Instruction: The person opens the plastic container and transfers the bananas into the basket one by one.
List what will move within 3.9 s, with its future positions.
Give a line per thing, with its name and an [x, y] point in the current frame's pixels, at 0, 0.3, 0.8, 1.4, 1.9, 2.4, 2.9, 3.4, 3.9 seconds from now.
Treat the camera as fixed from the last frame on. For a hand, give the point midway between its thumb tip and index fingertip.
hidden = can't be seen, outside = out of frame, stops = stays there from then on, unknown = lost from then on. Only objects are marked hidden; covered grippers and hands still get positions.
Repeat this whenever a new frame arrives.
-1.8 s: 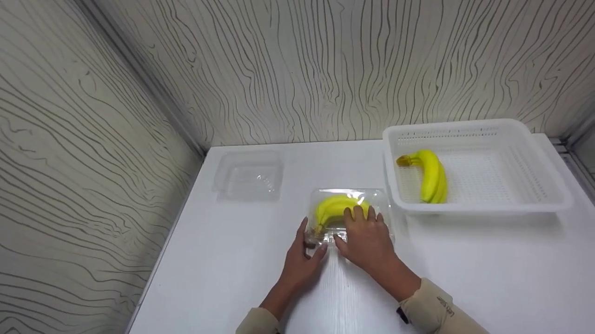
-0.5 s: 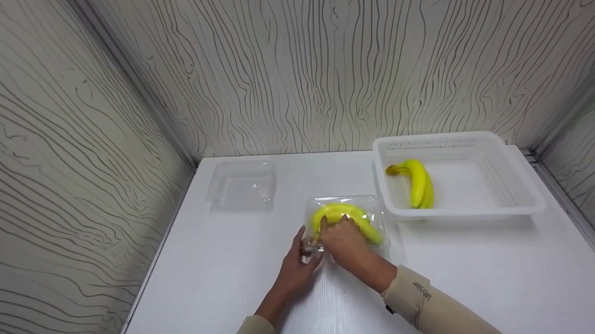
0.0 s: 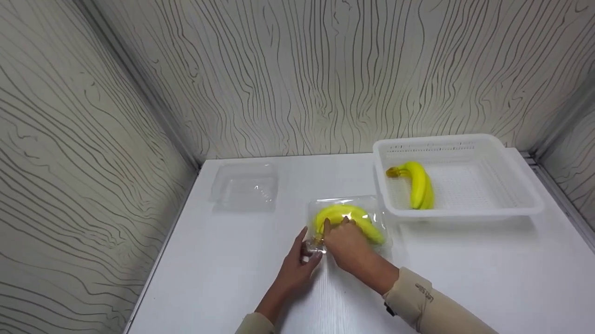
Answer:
right hand: [339, 238] [339, 239] [337, 242] [337, 243] [337, 242] [335, 241] [340, 236] [344, 212] [371, 180]

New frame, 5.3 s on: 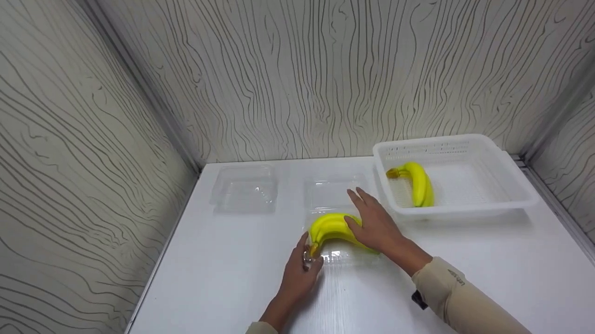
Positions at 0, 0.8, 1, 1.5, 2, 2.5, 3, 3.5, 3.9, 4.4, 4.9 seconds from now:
yellow banana bunch: [341, 226] [341, 226] [342, 225] [341, 224] [342, 224] [344, 225] [343, 225] [342, 213] [347, 208] [366, 200] [408, 179]
right hand: [355, 211] [344, 237] [348, 235] [349, 236] [347, 236] [347, 235] [346, 233] [349, 223] [357, 220] [380, 212] [423, 190]

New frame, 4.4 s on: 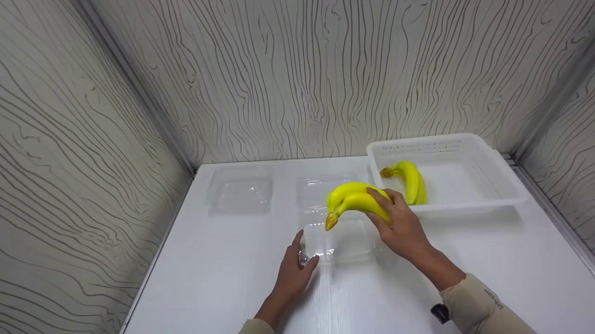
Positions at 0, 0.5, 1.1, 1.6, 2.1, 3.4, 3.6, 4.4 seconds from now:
yellow banana bunch: [360, 198] [402, 177] [441, 159] [449, 156] [441, 167] [440, 172] [440, 173] [445, 175]
right hand: [374, 210] [416, 188] [458, 170] [468, 168] [463, 177] [457, 189] [456, 181] [440, 189]

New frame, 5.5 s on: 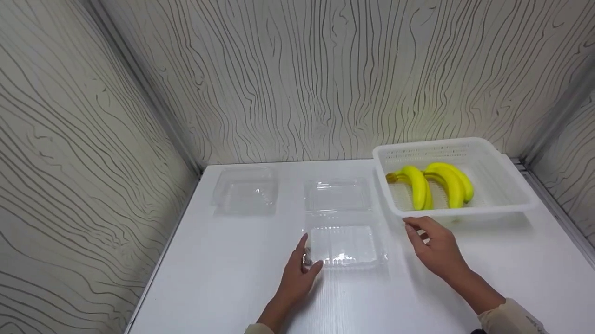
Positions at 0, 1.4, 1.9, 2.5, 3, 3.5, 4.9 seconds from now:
right hand: [411, 233] [376, 219] [376, 215] [378, 214] [378, 214] [378, 217] [390, 240]

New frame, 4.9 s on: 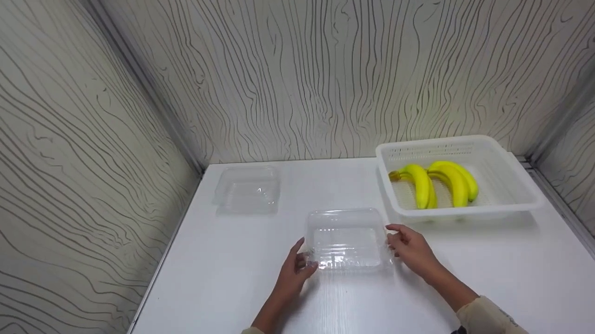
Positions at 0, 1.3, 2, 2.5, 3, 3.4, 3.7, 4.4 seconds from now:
clear plastic clamshell container: [347, 241] [349, 246] [348, 245] [347, 243] [341, 232] [336, 218] [334, 210] [329, 199]
left hand: [317, 258] [318, 268] [318, 265] [313, 253] [316, 242] [312, 230] [309, 223] [306, 215]
right hand: [393, 239] [395, 253] [394, 253] [389, 246] [379, 239] [372, 225] [368, 218] [364, 207]

